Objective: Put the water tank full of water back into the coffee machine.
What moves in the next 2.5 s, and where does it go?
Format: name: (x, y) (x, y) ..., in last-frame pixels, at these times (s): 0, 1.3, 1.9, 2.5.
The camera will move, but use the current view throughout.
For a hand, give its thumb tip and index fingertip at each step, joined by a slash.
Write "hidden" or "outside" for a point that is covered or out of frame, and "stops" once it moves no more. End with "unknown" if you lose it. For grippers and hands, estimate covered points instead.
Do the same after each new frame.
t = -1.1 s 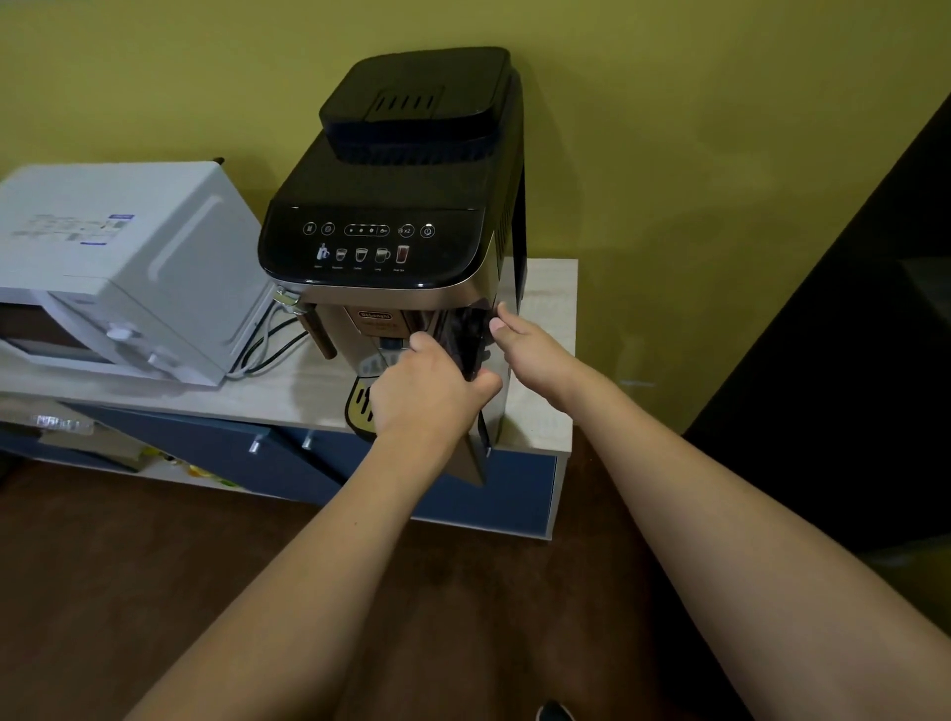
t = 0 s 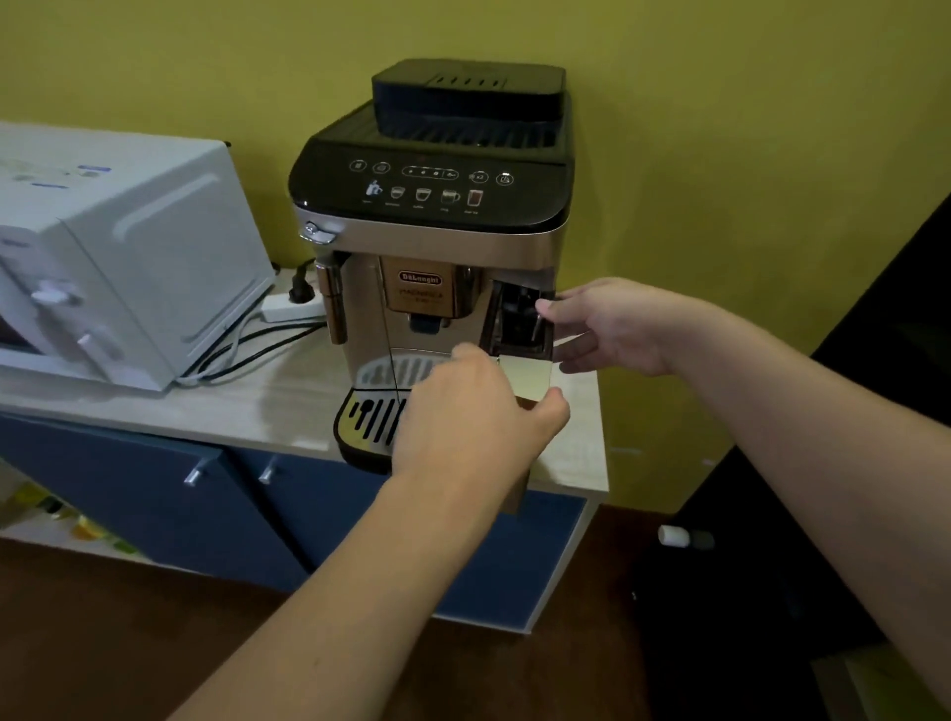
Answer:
coffee machine water tank with silver front: (519, 416) (517, 364) (518, 342) (519, 342)
left hand: (551, 380)/(481, 375) (507, 407)/(494, 316) (490, 400)/(500, 300) (508, 372)/(500, 294)
right hand: (531, 312)/(533, 325) (521, 317)/(554, 269) (538, 291)/(552, 243) (540, 296)/(569, 243)

